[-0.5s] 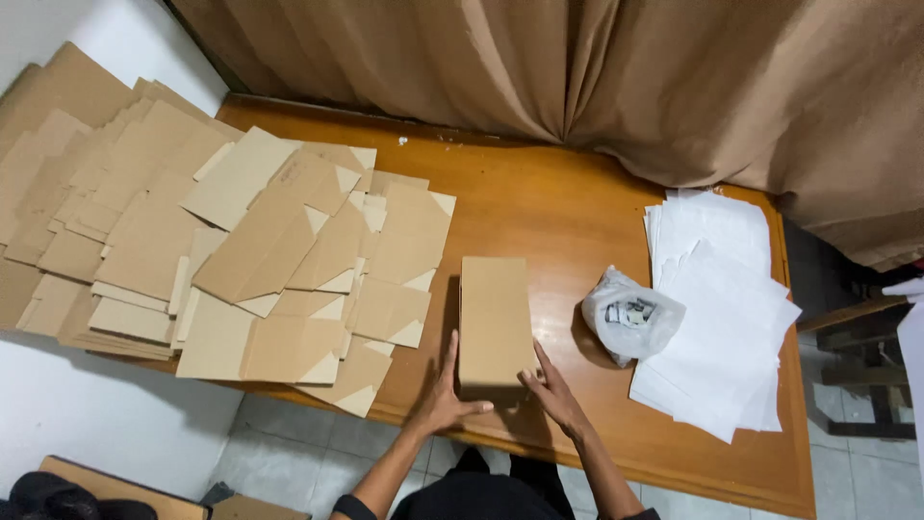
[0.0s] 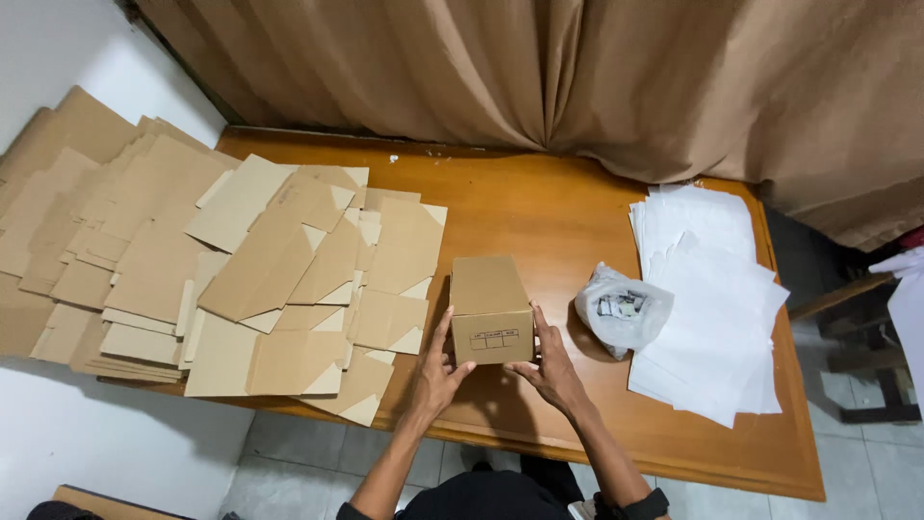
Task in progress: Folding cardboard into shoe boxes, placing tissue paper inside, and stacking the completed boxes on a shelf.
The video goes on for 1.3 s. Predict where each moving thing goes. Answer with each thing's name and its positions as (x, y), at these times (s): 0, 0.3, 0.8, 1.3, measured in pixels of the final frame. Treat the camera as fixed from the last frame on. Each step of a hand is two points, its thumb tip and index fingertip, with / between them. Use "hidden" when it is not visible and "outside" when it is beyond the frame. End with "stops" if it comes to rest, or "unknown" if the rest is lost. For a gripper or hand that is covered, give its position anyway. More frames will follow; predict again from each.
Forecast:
brown cardboard shoe box: (491, 309) (447, 298) (239, 513) outside
left hand: (472, 365)/(448, 307) (436, 372)/(399, 319) outside outside
right hand: (508, 366)/(537, 301) (483, 360)/(500, 296) outside/(343, 468) outside

